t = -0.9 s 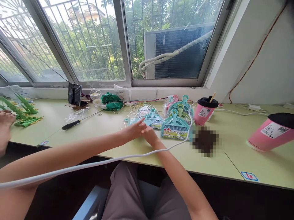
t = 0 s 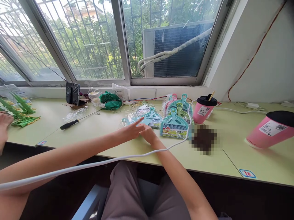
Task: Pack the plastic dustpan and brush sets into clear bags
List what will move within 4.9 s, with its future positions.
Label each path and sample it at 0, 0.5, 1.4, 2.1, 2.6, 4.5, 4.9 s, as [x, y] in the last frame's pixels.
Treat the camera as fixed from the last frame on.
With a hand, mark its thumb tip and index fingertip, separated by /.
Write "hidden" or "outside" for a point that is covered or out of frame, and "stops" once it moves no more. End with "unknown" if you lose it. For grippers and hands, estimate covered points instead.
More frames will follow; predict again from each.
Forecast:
teal plastic dustpan: [131, 122] [132, 123] [137, 123] [145, 111] [145, 113] [142, 112] [148, 110]
small teal hand brush: hidden hidden [139, 124] [145, 111] [144, 111] [142, 112] [148, 110]
colorful printed label card: hidden hidden hidden [147, 121] [148, 119] [147, 120] [153, 117]
clear plastic bag: [130, 120] [130, 120] [136, 120] [145, 109] [145, 110] [140, 110] [146, 108]
left hand: [132, 134]/[134, 135] [135, 136]/[136, 138] [137, 132]/[136, 135] [117, 107]/[112, 102] [138, 116]/[133, 112] unknown
right hand: [141, 129]/[139, 130] [140, 130]/[139, 131] [143, 128]/[141, 131] [149, 119]/[150, 118] [151, 119]/[151, 118] [150, 119]/[152, 118] [154, 118]/[156, 118]

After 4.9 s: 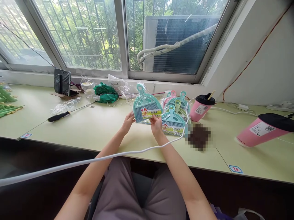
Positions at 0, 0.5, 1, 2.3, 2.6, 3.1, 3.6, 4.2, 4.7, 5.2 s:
teal plastic dustpan: [147, 106] [144, 106] [144, 109] [132, 124] [130, 121] [130, 118] [143, 107] [149, 104] [152, 103] [151, 103]
small teal hand brush: [147, 105] [143, 107] [143, 109] [130, 124] [129, 120] [129, 117] [142, 105] [149, 103] [152, 102] [151, 103]
colorful printed label card: [151, 113] [147, 114] [146, 115] [137, 124] [137, 125] [136, 127] [145, 115] [150, 112] [153, 111] [153, 110]
clear plastic bag: [145, 103] [142, 104] [142, 106] [128, 122] [127, 119] [127, 116] [142, 104] [148, 102] [151, 104] [150, 102]
left hand: [137, 115]/[139, 114] [138, 113]/[139, 110] [141, 118]/[137, 112] [132, 117]/[135, 118] [136, 117]/[138, 117] [141, 113]/[143, 113] [133, 110]/[125, 103] [141, 116]/[144, 116] [144, 121]/[145, 125] [145, 118]/[137, 109]
right hand: [152, 114]/[155, 114] [150, 115]/[155, 109] [150, 114]/[152, 110] [139, 121]/[141, 120] [139, 120]/[141, 118] [138, 120]/[141, 116] [148, 114]/[151, 110] [153, 112]/[155, 109] [156, 111]/[158, 109] [158, 111]/[159, 109]

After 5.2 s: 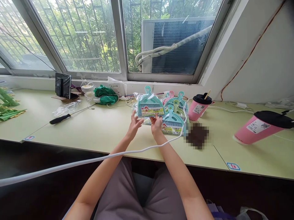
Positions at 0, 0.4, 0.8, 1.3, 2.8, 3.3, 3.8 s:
teal plastic dustpan: [150, 104] [144, 111] [144, 112] [143, 112] [134, 116] [132, 116] [128, 116]
small teal hand brush: [150, 103] [144, 111] [144, 111] [143, 111] [134, 114] [131, 115] [128, 115]
colorful printed label card: [152, 111] [146, 115] [145, 115] [144, 115] [135, 118] [132, 118] [127, 119]
clear plastic bag: [149, 103] [144, 109] [143, 110] [142, 109] [134, 114] [131, 114] [128, 115]
left hand: [144, 119]/[136, 109] [145, 120]/[135, 111] [141, 118]/[133, 114] [139, 118]/[133, 114] [127, 121]/[127, 119] [124, 120]/[123, 118] [120, 121]/[120, 120]
right hand: [157, 112]/[157, 110] [150, 115]/[154, 114] [148, 115]/[149, 117] [148, 114]/[147, 120] [139, 123]/[143, 127] [136, 125]/[138, 126] [138, 125]/[136, 127]

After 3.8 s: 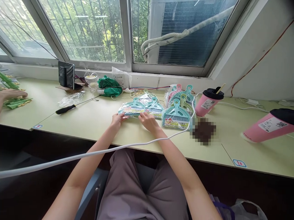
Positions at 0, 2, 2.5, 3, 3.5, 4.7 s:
teal plastic dustpan: [133, 109] [128, 113] [129, 116] [129, 116] [131, 115] [140, 111]
small teal hand brush: [133, 108] [129, 112] [129, 115] [129, 116] [131, 115] [140, 110]
colorful printed label card: [132, 112] [126, 117] [127, 121] [128, 121] [130, 120] [140, 117]
clear plastic bag: [133, 107] [128, 112] [129, 115] [129, 115] [131, 114] [140, 110]
right hand: [143, 118]/[141, 120] [132, 129]/[130, 120] [135, 123]/[132, 125] [135, 123]/[134, 120] unknown

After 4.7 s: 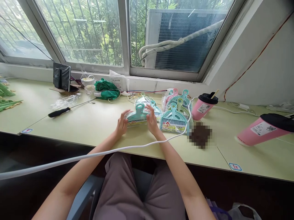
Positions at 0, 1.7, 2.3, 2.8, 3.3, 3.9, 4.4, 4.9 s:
teal plastic dustpan: [138, 114] [148, 106] [147, 107] [147, 106] [145, 105] [139, 108] [124, 119] [120, 119]
small teal hand brush: [138, 114] [148, 105] [147, 107] [147, 105] [145, 105] [139, 107] [124, 118] [120, 119]
colorful printed label card: [138, 120] [146, 112] [146, 112] [144, 111] [143, 110] [137, 112] [124, 123] [122, 123]
clear plastic bag: [138, 113] [147, 104] [147, 106] [147, 104] [145, 104] [139, 107] [124, 118] [120, 120]
left hand: [127, 118]/[130, 110] [144, 99]/[141, 100] [128, 111]/[128, 112] [129, 114]/[131, 115] [127, 110]/[129, 112] [122, 106]/[125, 106] [128, 114]/[127, 110] [117, 111]/[113, 111]
right hand: [149, 113]/[146, 105] [144, 119]/[138, 118] [143, 120]/[140, 122] [147, 116]/[143, 113] [147, 114]/[144, 111] [145, 117]/[140, 115] [130, 125]/[129, 125] [130, 127]/[128, 128]

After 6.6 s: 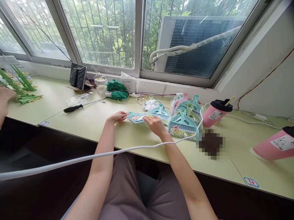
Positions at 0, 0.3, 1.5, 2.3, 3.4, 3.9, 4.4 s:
teal plastic dustpan: [138, 117] [139, 116] [146, 133] [141, 130] [140, 128] [142, 128] [136, 125]
small teal hand brush: [138, 116] [139, 116] [145, 132] [141, 131] [140, 128] [142, 124] [165, 118]
colorful printed label card: [139, 119] [141, 118] [145, 143] [178, 151] [182, 147] stops
clear plastic bag: [134, 116] [132, 116] [119, 107] stops
left hand: [131, 114]/[130, 117] [129, 110]/[128, 118] [112, 111]/[110, 106] [139, 122]/[137, 123] [142, 116]/[142, 118] [141, 115]/[141, 117] [134, 113]/[134, 114]
right hand: [149, 121]/[143, 118] [152, 119]/[145, 117] [154, 146]/[148, 147] [191, 146]/[181, 148] [144, 118]/[146, 122] [146, 116]/[147, 123] [161, 108]/[160, 115]

